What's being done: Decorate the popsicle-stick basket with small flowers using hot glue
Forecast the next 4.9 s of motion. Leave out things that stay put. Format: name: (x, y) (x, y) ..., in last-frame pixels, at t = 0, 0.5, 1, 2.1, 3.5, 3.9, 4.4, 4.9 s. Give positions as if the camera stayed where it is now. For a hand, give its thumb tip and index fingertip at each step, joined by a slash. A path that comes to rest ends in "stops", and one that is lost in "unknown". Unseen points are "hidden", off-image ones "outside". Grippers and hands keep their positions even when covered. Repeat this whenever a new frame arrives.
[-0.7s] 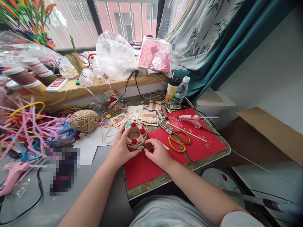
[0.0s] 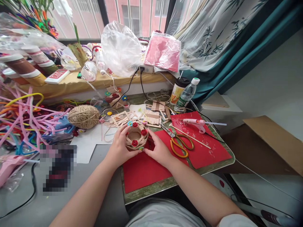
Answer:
popsicle-stick basket with red roses: (136, 137) (137, 137) (137, 137) (132, 138) (132, 136) (129, 132) (126, 129) (130, 135)
small green flower: (141, 148) (141, 148) (141, 149) (140, 150) (139, 149) (142, 148) (146, 145) (152, 137)
left hand: (140, 150)/(131, 127) (138, 148)/(132, 127) (138, 150)/(130, 126) (135, 150)/(126, 125) (135, 149)/(123, 122) (127, 140)/(117, 121) (117, 133)/(115, 122) (131, 152)/(122, 123)
right hand: (143, 149)/(147, 128) (143, 150)/(148, 128) (143, 149)/(147, 129) (144, 150)/(149, 132) (142, 151)/(140, 150) (144, 150)/(147, 148) (147, 147)/(147, 143) (152, 139)/(152, 136)

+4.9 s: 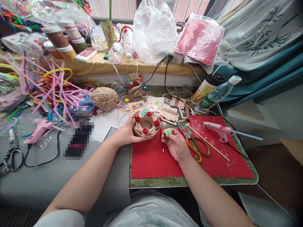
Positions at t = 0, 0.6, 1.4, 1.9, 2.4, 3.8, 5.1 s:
popsicle-stick basket with red roses: (146, 125) (147, 125) (149, 124) (154, 129) (152, 133) (149, 133) (154, 133)
small green flower: (169, 132) (160, 141) (159, 141) (167, 134) (168, 130) (169, 132) (167, 125)
small lilac flower: hidden hidden hidden hidden hidden (50, 161) (52, 153)
left hand: (144, 141)/(140, 111) (143, 142)/(135, 109) (145, 141)/(138, 110) (149, 145)/(148, 117) (145, 149)/(147, 119) (139, 133)/(142, 117) (55, 153)/(48, 154)
right hand: (169, 134)/(168, 131) (161, 143)/(161, 140) (160, 142)/(160, 139) (168, 135)/(169, 132) (169, 132)/(170, 128) (167, 134)/(169, 131) (181, 132)/(180, 130)

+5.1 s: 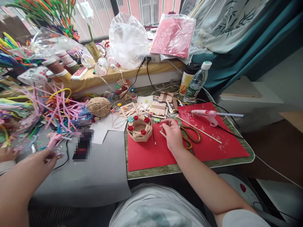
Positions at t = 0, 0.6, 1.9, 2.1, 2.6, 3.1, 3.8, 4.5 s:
popsicle-stick basket with red roses: (140, 128) (140, 128) (138, 127) (139, 127) (133, 119) (137, 122) (134, 124) (134, 124)
small lilac flower: (59, 156) (156, 130) (161, 122) (158, 123) (151, 129) (164, 126) (150, 143) (131, 124)
left hand: (62, 155)/(57, 157) (143, 133)/(145, 129) (137, 142)/(137, 129) (137, 140)/(137, 132) (131, 128)/(127, 123) (131, 132)/(130, 124) (138, 152)/(140, 146) (132, 132)/(128, 121)
right hand: (163, 123)/(163, 122) (156, 135)/(154, 127) (160, 122)/(162, 121) (155, 124)/(159, 121) (149, 130)/(151, 128) (162, 125)/(165, 130) (148, 148)/(148, 144) (148, 127)/(148, 126)

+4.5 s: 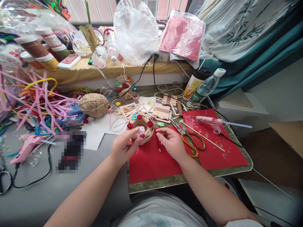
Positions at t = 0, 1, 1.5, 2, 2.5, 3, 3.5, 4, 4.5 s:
small lilac flower: (141, 131) (128, 125) (157, 156) (155, 155) (154, 148) (148, 145) (145, 138) (137, 131) (146, 140)
yellow-handled scissors: (189, 139) (189, 139) (189, 139) (189, 139) (186, 141) (184, 139) (197, 150) (177, 168) (163, 167)
left hand: (140, 139)/(139, 128) (125, 130)/(125, 123) (150, 163)/(155, 163) (154, 160)/(159, 156) (152, 153)/(155, 147) (149, 149)/(148, 142) (143, 141)/(142, 137) (137, 135)/(135, 130) (147, 146)/(146, 144)
right hand: (157, 133)/(156, 132) (171, 126)/(170, 130) (154, 162)/(152, 164) (168, 159)/(162, 159) (192, 146)/(185, 141) (194, 147)/(192, 139) (195, 164)/(190, 152) (194, 197)/(161, 163) (169, 191)/(154, 171)

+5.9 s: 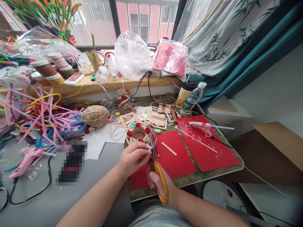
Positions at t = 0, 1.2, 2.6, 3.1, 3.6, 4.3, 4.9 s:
small lilac flower: (149, 149) (121, 132) (127, 150) (132, 150) (132, 143) (126, 135) (128, 131)
yellow-handled scissors: (157, 168) (183, 145) (185, 146) stops
left hand: (148, 155)/(149, 155) (124, 136)/(124, 130) (128, 151)/(128, 150) (132, 150)/(131, 149) (132, 143)/(131, 142) (125, 136)/(122, 136) (126, 133)/(124, 132)
right hand: (149, 172)/(148, 173) (184, 147)/(187, 143) (149, 148)/(153, 126) (149, 146)/(155, 126) (147, 148)/(153, 130) (146, 152)/(150, 129) (145, 150)/(147, 133)

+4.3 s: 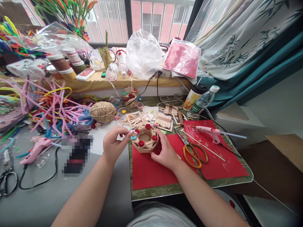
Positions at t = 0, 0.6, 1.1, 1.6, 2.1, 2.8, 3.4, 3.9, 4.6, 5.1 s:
popsicle-stick basket with red roses: (145, 139) (145, 139) (147, 135) (146, 135) (147, 134) (147, 132) stops
small lilac flower: (133, 133) (134, 130) (130, 129) (153, 150) (151, 149) (142, 144) (143, 143) (145, 144) (148, 145) (149, 143)
left hand: (131, 134)/(129, 134) (133, 131)/(130, 130) (128, 128)/(126, 128) (149, 153)/(152, 153) (147, 151)/(148, 151) (140, 145)/(141, 144) (141, 144)/(144, 142) (145, 146)/(146, 145) (144, 147)/(147, 141) (145, 145)/(144, 138)
right hand: (151, 152)/(157, 129) (149, 150)/(153, 134) (155, 146)/(156, 131) (151, 149)/(155, 139) (153, 145)/(155, 142) (153, 148)/(151, 143) (153, 148)/(150, 142) (147, 149)/(153, 139) (149, 148)/(154, 148) (152, 145)/(150, 145)

